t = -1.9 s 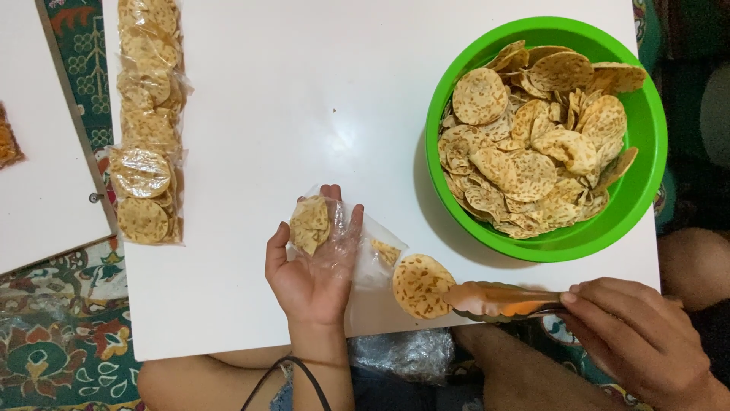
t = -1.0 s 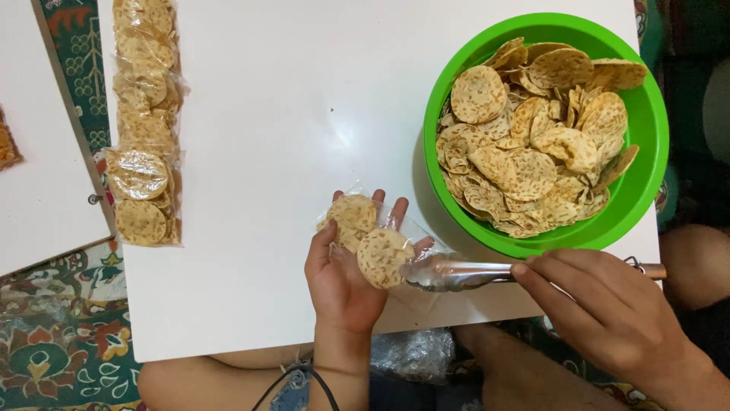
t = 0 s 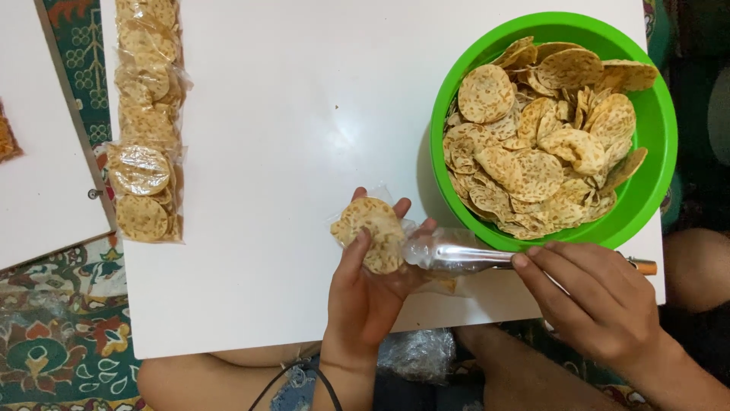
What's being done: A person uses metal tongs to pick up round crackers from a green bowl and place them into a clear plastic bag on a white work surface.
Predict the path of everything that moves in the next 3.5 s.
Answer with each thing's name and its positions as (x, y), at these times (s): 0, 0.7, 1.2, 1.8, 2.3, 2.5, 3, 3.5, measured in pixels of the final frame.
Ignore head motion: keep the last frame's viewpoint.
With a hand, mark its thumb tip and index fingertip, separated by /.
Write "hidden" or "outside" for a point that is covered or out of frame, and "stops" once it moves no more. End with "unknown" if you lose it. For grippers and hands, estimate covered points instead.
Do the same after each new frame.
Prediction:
metal tongs: (508, 258) (506, 259) (498, 254) (617, 305) (616, 319) (661, 277) (610, 250) (682, 226)
clear plastic bag: (394, 243) (396, 238) (403, 236) (353, 228) (355, 231) (359, 233) (364, 234) (365, 233)
round speckled cracker: (381, 242) (377, 235) (377, 223) (321, 215) (322, 217) (327, 218) stops
small cracker fragment: (445, 284) hidden hidden hidden (513, 281) hidden hidden hidden
left hand: (365, 232)/(364, 188) (372, 237)/(352, 191) (378, 234)/(360, 190) (314, 231)/(307, 190) (314, 234)/(312, 192) (317, 235)/(314, 192) stops
right hand: (532, 268)/(524, 254) (524, 266)/(523, 257) (518, 262)/(520, 253) (622, 332)/(631, 291) (618, 348)/(623, 309) (647, 321)/(704, 253) (615, 276)/(628, 233) (680, 254)/(720, 215)

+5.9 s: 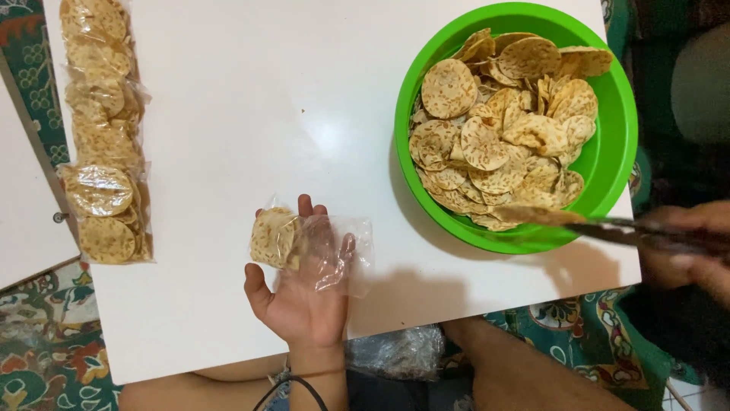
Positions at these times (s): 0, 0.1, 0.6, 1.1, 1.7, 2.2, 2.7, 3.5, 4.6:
metal tongs: (644, 234) (598, 277) (457, 309) (447, 280) (433, 280) (424, 287) (424, 296) (439, 310) (484, 302)
clear plastic bag: (310, 245) (310, 248) (327, 261) (356, 247) (365, 242) (367, 263) (366, 262) (311, 266) (319, 266)
round speckled cracker: (536, 215) (491, 236) (368, 292) (367, 243) (340, 230) (336, 252) (331, 251) (274, 254) (276, 252)
left hand: (253, 269)/(262, 210) (252, 274)/(258, 213) (284, 280)/(267, 208) (410, 274)/(298, 217) (377, 256)/(301, 201) (286, 247)/(301, 222) (263, 251)/(299, 204) (214, 264)/(253, 214) (220, 263)/(251, 218)
right hand: (683, 270)/(676, 218) (614, 307)/(604, 268) (484, 335)/(462, 321) (473, 308)/(453, 286) (456, 310)/(437, 283) (450, 315)/(429, 293) (446, 322)/(427, 305) (467, 335)/(441, 306) (512, 335)/(491, 303)

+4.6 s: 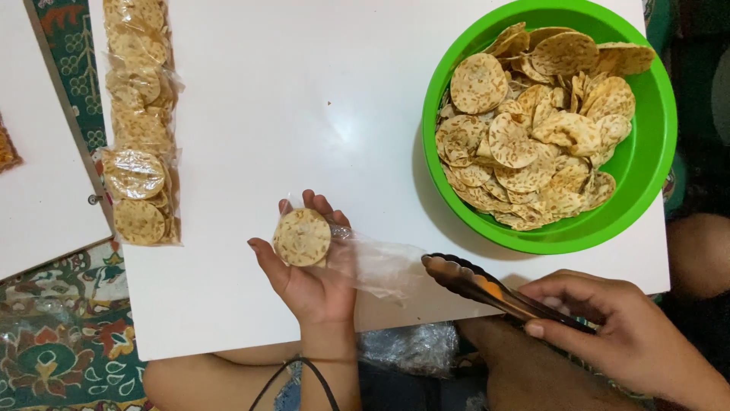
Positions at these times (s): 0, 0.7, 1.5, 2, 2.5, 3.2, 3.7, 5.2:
metal tongs: (508, 300) (639, 238) (660, 254) (665, 264) (569, 351) (499, 321) (479, 315) (590, 278)
clear plastic bag: (344, 253) (349, 257) (352, 256) (346, 254) (356, 251) (374, 251) (365, 255) (344, 259)
round speckled cracker: (302, 237) (311, 238) (315, 236) (309, 233) (314, 231) (341, 225) (330, 230) (305, 235)
round golden speckled cracker: (526, 171) (526, 171) (526, 171) (568, 129) (459, 302) (400, 275) (380, 269) (348, 260)
left hand: (251, 243)/(282, 202) (272, 239)/(286, 207) (281, 235)/(290, 203) (274, 233)/(287, 203) (280, 232)/(288, 199) (300, 232)/(338, 191) (274, 243)/(322, 188) (239, 251)/(302, 189)
right hand: (536, 335)/(515, 302) (674, 238)/(625, 273) (642, 206)/(602, 239) (679, 245)/(629, 262) (589, 379)/(603, 364) (508, 344)/(517, 340) (483, 337)/(499, 337) (596, 311)/(591, 266)

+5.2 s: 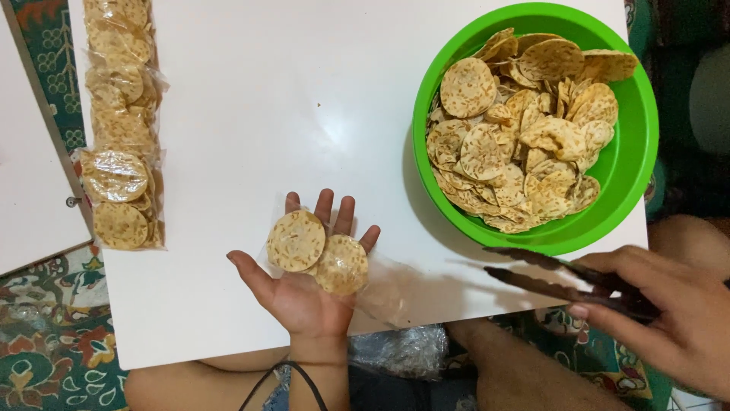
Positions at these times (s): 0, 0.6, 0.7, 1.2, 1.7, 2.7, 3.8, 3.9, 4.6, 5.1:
metal tongs: (582, 283) (587, 207) (587, 195) (587, 173) (624, 259) (483, 327) (464, 303) (466, 303) (488, 289) (500, 277)
clear plastic bag: (336, 265) (341, 267) (341, 266) (346, 265) (339, 261) (374, 274) (381, 252) (371, 246) (347, 242) (353, 245)
round speckled cracker: (297, 241) (298, 241) (299, 240) (304, 240) (294, 237) (353, 242) (364, 222) (349, 221) (308, 234) (313, 238)
round golden speckled cracker: (340, 265) (340, 267) (340, 266) (346, 266) (337, 261) (384, 277) (389, 257) (380, 252) (355, 243) (364, 244)
pale round speckled cracker: (486, 151) (486, 151) (494, 140) (478, 130) (466, 139) stops
folded half-round cracker: hidden hidden hidden hidden (506, 225) (399, 325) (386, 286) (380, 273) (366, 265) (374, 263)
left hand: (228, 258)/(293, 193) (240, 255)/(286, 194) (244, 251)/(286, 193) (255, 247)/(293, 190) (251, 248)/(283, 195) (306, 240)/(350, 180) (354, 229)/(387, 206) (342, 230)/(368, 200) (297, 245)/(318, 197) (303, 250)/(325, 199)
right hand: (587, 316)/(582, 271) (592, 224)/(590, 193) (593, 207)/(598, 177) (582, 176)/(582, 166) (613, 288)/(607, 240) (508, 351)/(484, 338) (480, 327)/(459, 303) (484, 330)/(456, 297) (480, 322)/(474, 276) (490, 305)/(494, 265)

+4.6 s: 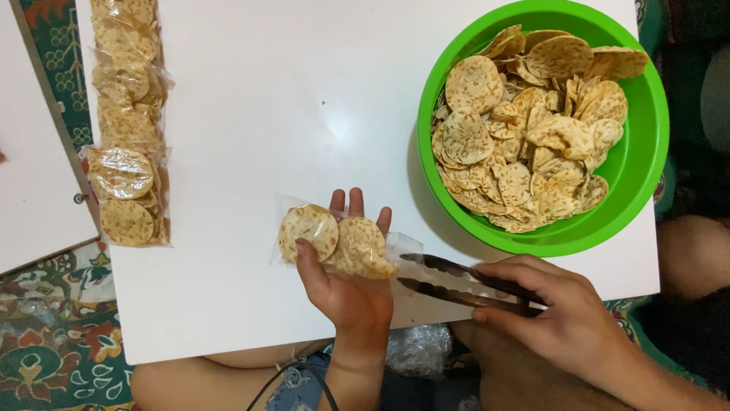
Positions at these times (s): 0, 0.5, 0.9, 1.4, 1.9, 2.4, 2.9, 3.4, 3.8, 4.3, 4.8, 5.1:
metal tongs: (490, 289) (502, 277) (518, 270) (531, 265) (555, 253) (541, 263) (542, 275) (547, 268) (498, 307) (471, 309) (459, 306) (477, 309)
clear plastic bag: (348, 241) (354, 244) (353, 240) (368, 238) (366, 237) (387, 238) (384, 242) (353, 245) (352, 247) (372, 249) (365, 247) (361, 243)
round speckled cracker: (309, 233) (314, 237) (310, 237) (330, 230) (320, 223) (339, 227) (334, 230) (302, 227) (322, 232) (340, 226) (329, 224) (320, 220)
round golden speckled cracker: (357, 242) (366, 243) (364, 250) (381, 248) (369, 246) (397, 243) (392, 243) (368, 237) (386, 245) (396, 249) (384, 247) (377, 244)
folded half-round cracker: (367, 264) (375, 263) (392, 240) (404, 228) (414, 243) (389, 266) (388, 265) (361, 267) (375, 277) (373, 273) (366, 267) (359, 267)
left hand: (298, 244)/(319, 197) (304, 249)/(326, 198) (297, 253)/(292, 201) (320, 251)/(309, 196) (293, 239)/(325, 191) (306, 244)/(347, 200) (324, 232)/(361, 201) (276, 253)/(304, 192) (304, 263)/(305, 194) (287, 260)/(342, 189) (290, 253)/(336, 195) (283, 252)/(324, 192)
right hand: (483, 321)/(476, 276) (492, 305)/(496, 264) (512, 294)/(519, 253) (514, 282)/(528, 247) (560, 255)/(555, 256) (524, 275)/(526, 284) (530, 291)/(532, 298) (552, 290)/(556, 248) (516, 330)/(491, 302) (491, 333)/(470, 313) (482, 331)/(460, 310) (501, 336)/(474, 306)

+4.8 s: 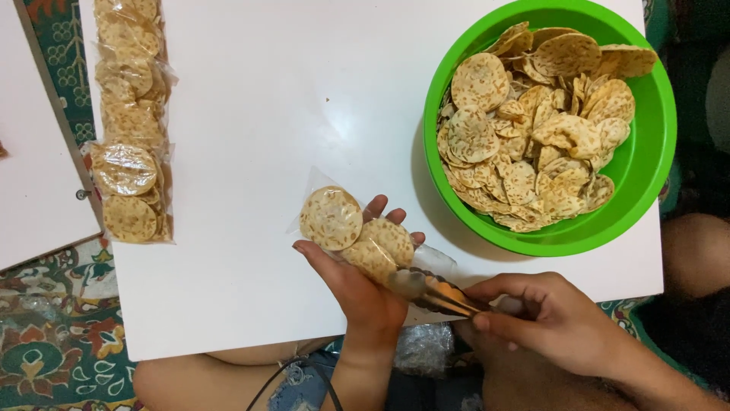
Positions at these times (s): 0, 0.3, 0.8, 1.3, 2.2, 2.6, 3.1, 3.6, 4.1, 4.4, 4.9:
metal tongs: (462, 301) (480, 305) (621, 225) (653, 202) (634, 79) (639, 81) (660, 213) (598, 182) (605, 200) (545, 292) (515, 300)
clear plastic bag: (367, 242) (364, 237) (352, 236) (355, 239) (366, 236) (366, 235) (366, 235) (367, 235) (354, 231) (338, 225) (381, 234)
round speckled cracker: (331, 218) (322, 214) (308, 215) (313, 215) (326, 212) (327, 210) (325, 210) (327, 209) (308, 212) (289, 209) (351, 191)
round golden speckled cracker: (387, 242) (380, 238) (367, 235) (371, 239) (385, 235) (385, 235) (383, 233) (384, 234) (370, 229) (355, 221) (400, 233)
folded half-round cracker: (368, 261) (361, 261) (351, 257) (352, 261) (367, 258) (367, 257) (366, 256) (367, 256) (354, 252) (339, 245) (375, 251)
irregular curled cracker: hidden hidden (520, 33) (520, 33) (520, 33) (520, 43) (510, 174) (500, 176) (497, 163) (440, 267) (416, 295)
left hand: (292, 247)/(339, 189) (285, 247)/(327, 186) (276, 248)/(329, 184) (287, 240)/(323, 190) (302, 239)/(333, 186) (306, 238)/(332, 184) (307, 237)/(332, 183) (309, 237)/(331, 183) (292, 244)/(317, 184) (275, 241)/(298, 179) (335, 216)/(374, 172)
right hand: (485, 327)/(462, 305) (504, 332)/(476, 302) (616, 261)/(645, 213) (643, 229)/(684, 186) (633, 107)/(649, 56) (642, 102)/(650, 66) (664, 250)/(686, 195) (621, 198)/(615, 183) (631, 225)/(618, 197) (574, 313)/(543, 295) (544, 322)/(522, 317)

